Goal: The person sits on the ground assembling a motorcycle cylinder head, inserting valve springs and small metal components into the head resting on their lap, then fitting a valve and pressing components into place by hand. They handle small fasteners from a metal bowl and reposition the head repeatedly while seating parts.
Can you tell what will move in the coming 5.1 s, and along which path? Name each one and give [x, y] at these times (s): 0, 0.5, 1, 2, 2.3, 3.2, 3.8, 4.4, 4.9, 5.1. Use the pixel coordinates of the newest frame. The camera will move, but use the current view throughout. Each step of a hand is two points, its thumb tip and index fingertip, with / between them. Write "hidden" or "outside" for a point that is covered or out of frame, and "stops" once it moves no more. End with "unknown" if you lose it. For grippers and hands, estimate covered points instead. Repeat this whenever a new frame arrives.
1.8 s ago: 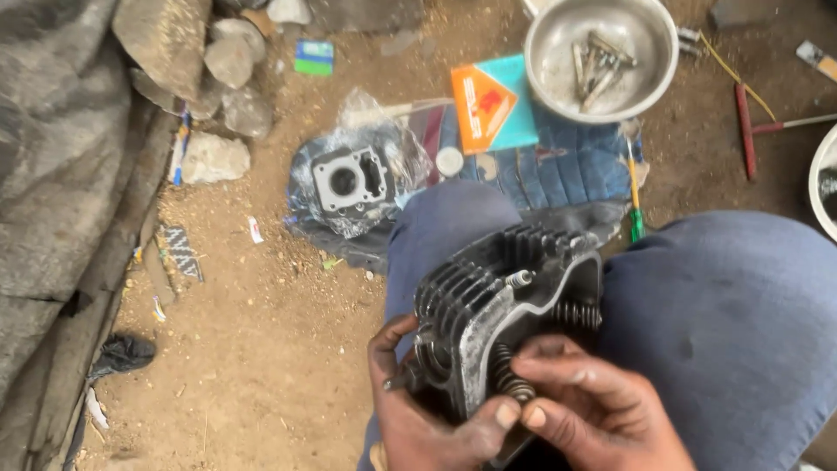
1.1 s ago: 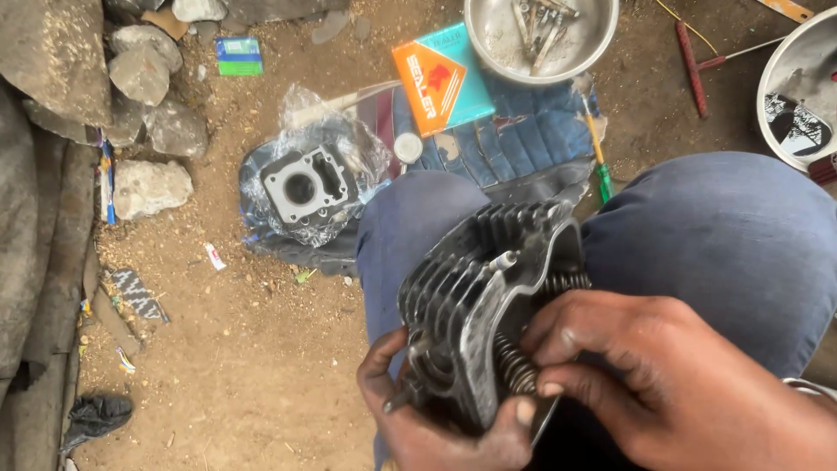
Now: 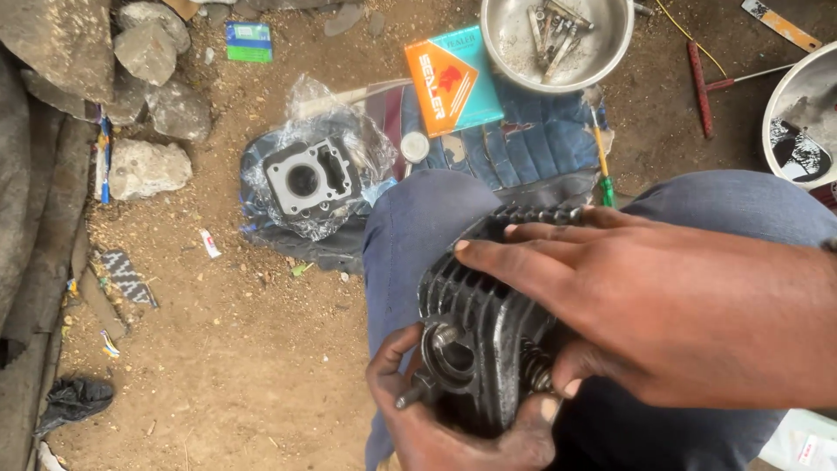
black finned motorcycle cylinder head: [497, 317] [487, 310] [487, 312] [490, 314] [482, 309] [490, 304] [490, 301] [490, 298] stops
left hand: [533, 397]/[418, 326] [518, 391]/[417, 325] [525, 367]/[386, 325] [538, 363]/[402, 336] [518, 360]/[389, 330] [527, 374]/[402, 318] [530, 370]/[404, 307] [515, 353]/[403, 315] [511, 343]/[405, 314] [507, 334]/[400, 318]
right hand: [557, 385]/[470, 238] [551, 372]/[458, 257] [561, 366]/[456, 246] [637, 220]/[648, 191] [654, 225]/[703, 214] [570, 368]/[460, 231] [566, 366]/[462, 228] [555, 368]/[456, 237] [546, 373]/[461, 240] [539, 367]/[467, 235]

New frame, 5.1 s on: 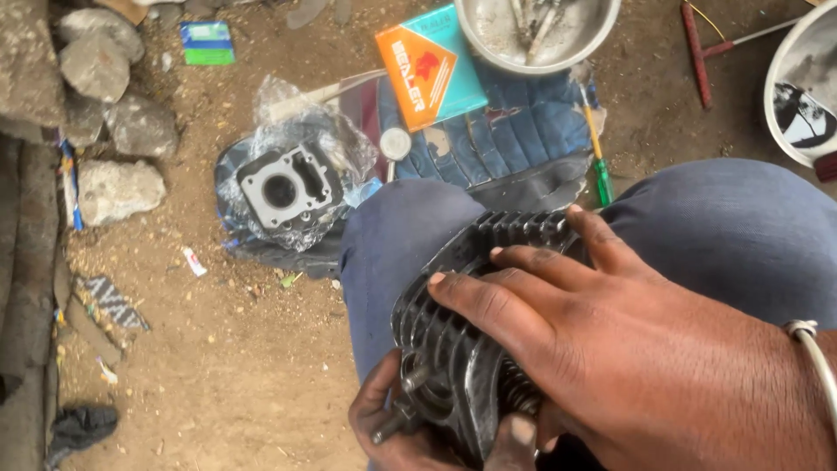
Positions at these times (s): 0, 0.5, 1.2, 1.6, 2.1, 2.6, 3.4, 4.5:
black finned motorcycle cylinder head: [476, 338] [468, 342] [466, 344] [473, 342] [471, 332] [471, 329] [494, 347] [500, 339]
left hand: [501, 388]/[390, 363] [504, 413]/[410, 337] outside/[381, 319] [510, 441]/[385, 348] [514, 432]/[399, 351] [512, 422]/[411, 347] [539, 432]/[415, 358] [532, 397]/[426, 346]
right hand: [539, 415]/[448, 279] [531, 416]/[450, 283] [515, 425]/[443, 318] [505, 445]/[443, 311] [518, 423]/[430, 301] [529, 408]/[440, 284] [568, 413]/[440, 291] [561, 385]/[454, 278]

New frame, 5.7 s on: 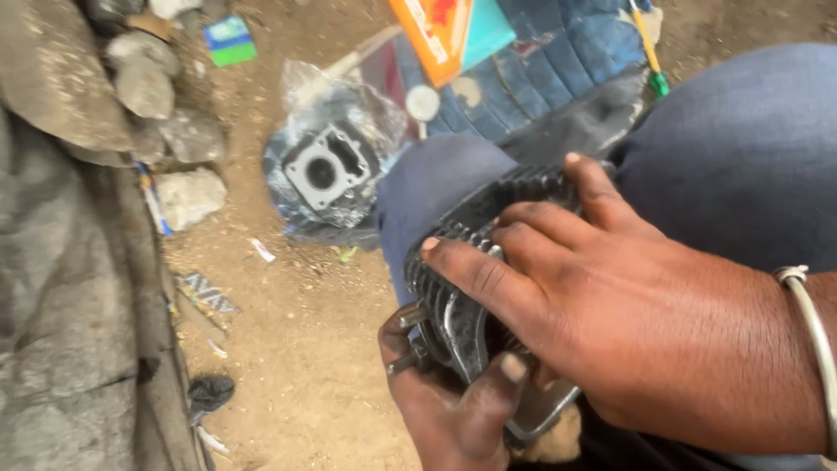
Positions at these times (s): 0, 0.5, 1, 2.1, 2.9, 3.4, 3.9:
black finned motorcycle cylinder head: [492, 294] [507, 316] [500, 332] [485, 380] [460, 376] [471, 365] [474, 391]
left hand: [511, 361]/[435, 298] [506, 359]/[436, 312] [495, 370]/[426, 323] [486, 406]/[421, 353] [478, 411]/[400, 348] [491, 413]/[408, 340] [471, 440]/[421, 332]
right hand: [552, 348]/[444, 240] [548, 393]/[456, 244] [544, 378]/[447, 244] [533, 421]/[418, 278] [531, 418]/[387, 308] [543, 433]/[393, 325] [539, 457]/[368, 319]

